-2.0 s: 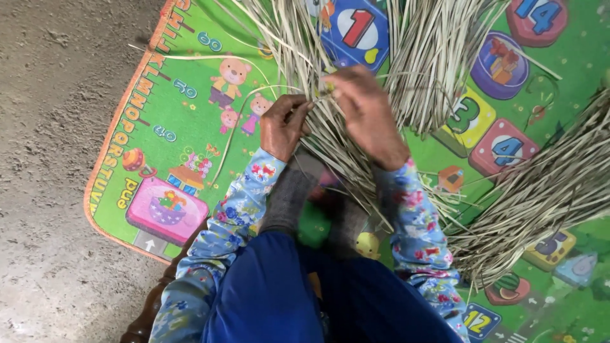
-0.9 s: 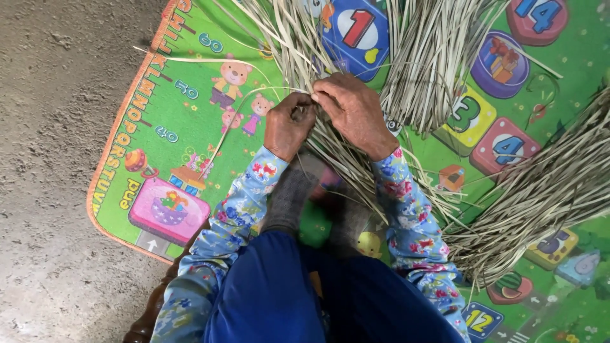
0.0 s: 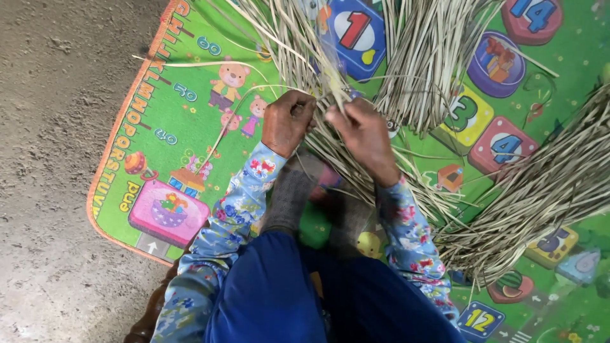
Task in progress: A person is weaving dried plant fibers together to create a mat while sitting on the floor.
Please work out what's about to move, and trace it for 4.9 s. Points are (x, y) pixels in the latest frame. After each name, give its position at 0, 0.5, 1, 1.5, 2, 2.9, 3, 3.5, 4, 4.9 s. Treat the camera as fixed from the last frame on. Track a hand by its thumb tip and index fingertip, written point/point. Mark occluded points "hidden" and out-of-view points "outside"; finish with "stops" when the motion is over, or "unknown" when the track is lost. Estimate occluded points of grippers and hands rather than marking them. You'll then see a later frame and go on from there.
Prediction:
left hand: (312, 104)/(315, 103) (315, 106)/(317, 104) (320, 115)/(313, 108) (324, 113)/(320, 112) (315, 105)/(314, 106) (323, 104)/(317, 107) stops
right hand: (328, 117)/(333, 117) (318, 110)/(319, 108) (327, 90)/(331, 90) (318, 87)/(329, 85) (345, 123)/(338, 124) (329, 112)/(348, 102) (330, 113)/(344, 107) (335, 113)/(340, 110) (330, 109)/(328, 111) (334, 91)/(347, 89)

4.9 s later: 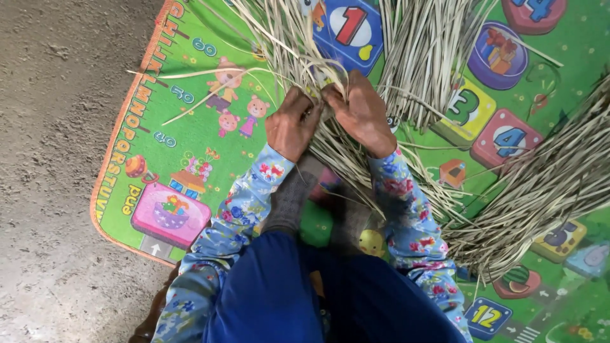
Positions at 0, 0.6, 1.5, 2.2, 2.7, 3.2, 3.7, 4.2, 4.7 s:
right hand: (329, 91)/(343, 89) (335, 113)/(333, 114) (346, 120)/(343, 118) (332, 105)/(334, 94) (347, 87)/(366, 93) (328, 127)/(344, 107) (321, 107)/(322, 111) (329, 89)/(330, 85) (318, 91)/(326, 91)

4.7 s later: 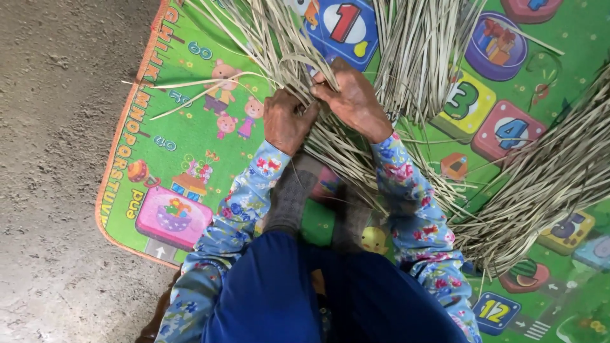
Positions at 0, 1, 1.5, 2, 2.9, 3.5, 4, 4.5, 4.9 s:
left hand: (313, 104)/(303, 104) (324, 95)/(309, 103) (318, 92)/(303, 98) (323, 97)/(308, 97) (320, 103)/(303, 102) (312, 96)/(300, 102) (312, 98)/(302, 94) (314, 102)/(302, 94) (309, 103)/(300, 95)
right hand: (311, 88)/(319, 87) (344, 116)/(342, 104) (324, 113)/(339, 111) (316, 103)/(323, 119) (315, 85)/(331, 75) (334, 102)/(330, 106) (329, 108)/(346, 92) (320, 113)/(332, 112) (315, 107)/(318, 99)

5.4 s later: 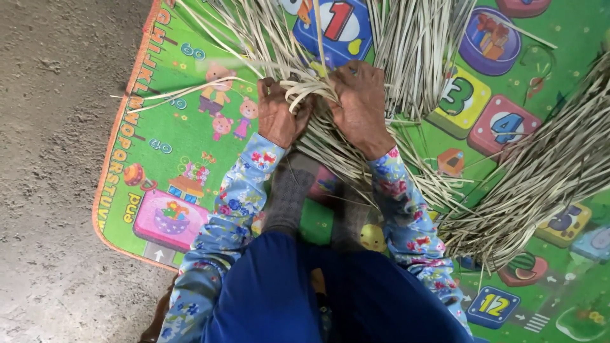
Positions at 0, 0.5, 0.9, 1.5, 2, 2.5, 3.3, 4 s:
left hand: (307, 100)/(306, 89) (308, 104)/(305, 89) (311, 102)/(311, 93) (327, 97)/(322, 90) (308, 78)/(312, 64) (271, 4)/(272, 11) (319, 98)/(304, 87) (306, 92)/(304, 97)
right hand: (319, 96)/(326, 72) (315, 159)/(345, 101) (432, 125)/(471, 116) (308, 152)/(327, 111) (307, 144)/(324, 111) (306, 141)/(329, 106) (332, 116)/(356, 91) (368, 120)/(362, 111)

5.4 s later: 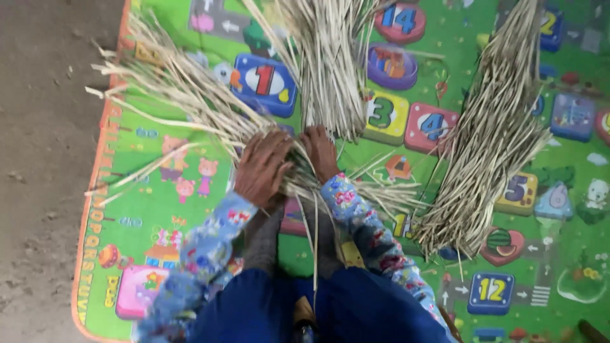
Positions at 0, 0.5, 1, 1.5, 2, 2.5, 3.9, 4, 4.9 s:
single dried fiber strip: hidden hidden (336, 96) (317, 149) (289, 147) (229, 137) (274, 151) (262, 145) (253, 136)
left hand: (293, 162)/(292, 143) (308, 154)/(300, 151) (315, 156)/(313, 146) (318, 168)/(323, 156) (295, 159)/(294, 153) (150, 139)/(154, 133) (262, 158)/(264, 151) (242, 154)/(244, 147) (247, 149)/(243, 144)
right hand: (300, 138)/(306, 134) (334, 110)/(335, 113) (341, 125)/(339, 120) (324, 164)/(321, 158) (312, 161)/(308, 157) (341, 137)/(338, 136) (294, 147)/(291, 145) (307, 140)/(302, 137) (276, 124)/(280, 120)

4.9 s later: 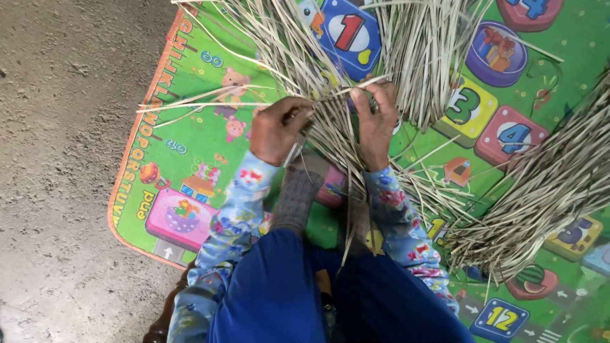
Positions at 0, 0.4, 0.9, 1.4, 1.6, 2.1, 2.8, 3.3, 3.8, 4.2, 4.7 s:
left hand: (310, 110)/(309, 103) (317, 99)/(318, 95) (326, 102)/(317, 97) (312, 98)/(312, 99) (308, 99)/(310, 100) (314, 111)/(316, 106) (310, 109)/(312, 103) (301, 109)/(305, 108) (311, 113)/(311, 107) (309, 107)/(315, 103) (317, 112)/(317, 110)
right hand: (353, 91)/(358, 87) (345, 89)/(349, 86) (345, 87)/(346, 88) (341, 96)/(348, 90) (330, 117)/(347, 94) (316, 102)/(302, 83) (315, 107)/(308, 101) (317, 113)/(313, 108) (320, 98)/(305, 86) (325, 120)/(317, 114) (323, 100)/(314, 92)

